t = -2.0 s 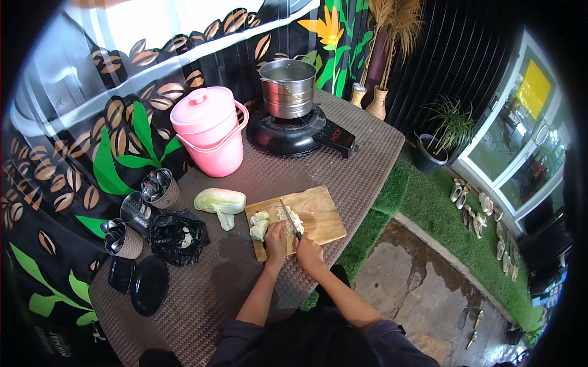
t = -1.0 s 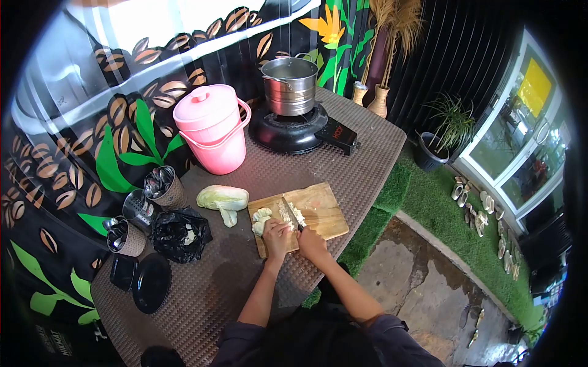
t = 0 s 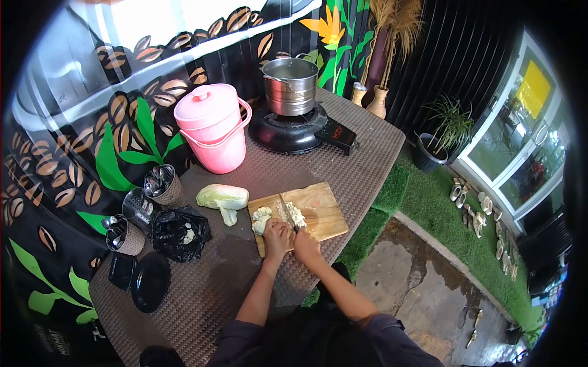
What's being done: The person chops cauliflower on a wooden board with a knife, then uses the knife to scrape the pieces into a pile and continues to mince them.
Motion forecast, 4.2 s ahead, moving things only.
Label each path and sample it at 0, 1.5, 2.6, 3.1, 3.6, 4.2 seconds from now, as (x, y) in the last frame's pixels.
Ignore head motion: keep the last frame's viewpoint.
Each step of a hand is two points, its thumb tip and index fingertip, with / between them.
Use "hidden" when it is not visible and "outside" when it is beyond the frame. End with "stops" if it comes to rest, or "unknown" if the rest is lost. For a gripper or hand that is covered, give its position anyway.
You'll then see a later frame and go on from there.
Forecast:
black-handled kitchen knife: (292, 220) (304, 218) (319, 231) (323, 231) (315, 222) (314, 222)
left hand: (287, 227)/(286, 225) (294, 229)/(295, 226) (308, 224)/(307, 209) (302, 221)/(301, 219) (301, 223)/(301, 220) (331, 235)/(331, 224)
right hand: (292, 234)/(302, 235) (306, 231)/(315, 233) (329, 236)/(326, 248) (330, 238)/(330, 251) (324, 237)/(332, 235) (327, 236)/(335, 231)

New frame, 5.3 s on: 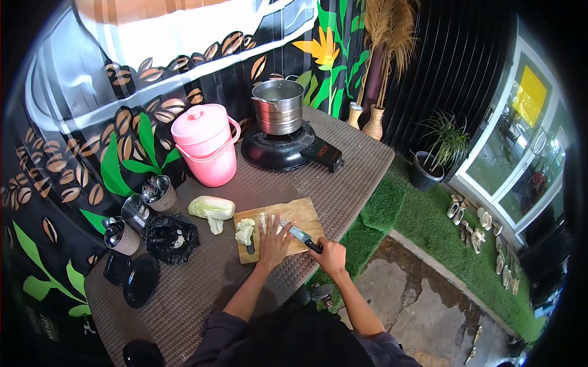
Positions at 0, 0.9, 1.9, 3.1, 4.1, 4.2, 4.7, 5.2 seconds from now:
black-handled kitchen knife: (304, 239) (308, 235) (287, 210) (290, 217) (292, 225) (292, 226) (292, 226) (299, 230)
left hand: (292, 235)/(291, 222) (275, 228)/(276, 225) (259, 236)/(257, 236) (252, 237)/(253, 224) (270, 236)/(269, 229) (269, 237)/(268, 231) (271, 236)/(271, 234) (296, 245)/(299, 231)
right hand: (311, 250)/(320, 248) (316, 251)/(327, 254) (298, 212)/(295, 207) (302, 213)/(296, 210) (304, 241)/(305, 234) (304, 242)/(305, 234) (300, 244)/(300, 236) (305, 241)/(303, 243)

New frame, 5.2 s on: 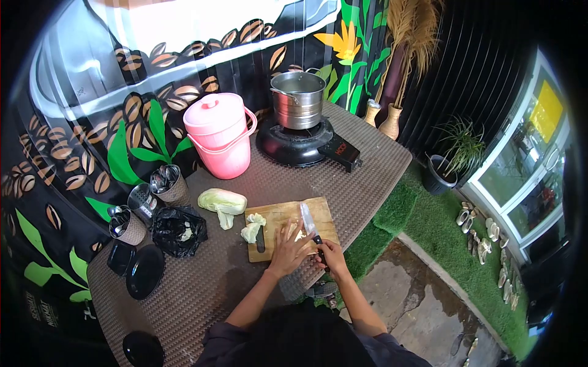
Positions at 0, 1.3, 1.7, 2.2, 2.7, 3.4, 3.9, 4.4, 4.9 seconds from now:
black-handled kitchen knife: (313, 232) (308, 232) (306, 232) (314, 236) (318, 233) (308, 229) (312, 229) (325, 224) (341, 217)
cauliflower florets: (253, 228) (253, 228) (253, 228) (253, 228) (253, 228) (253, 223) (230, 230) (231, 240) (231, 240)
left hand: (309, 249)/(313, 233) (293, 232)/(293, 230) (307, 238)/(308, 226) (297, 229)/(294, 216) (293, 229)/(290, 227) (260, 227)/(260, 213) (238, 233)/(233, 224) (259, 237)/(249, 225) (256, 229)/(251, 227)
right hand: (319, 244)/(316, 246) (320, 251)/(321, 239) (320, 251)/(319, 239) (326, 255)/(327, 243) (329, 253)/(332, 242) (316, 246)/(319, 237) (319, 245)/(322, 237) (327, 239)/(337, 234) (336, 233)/(340, 235)

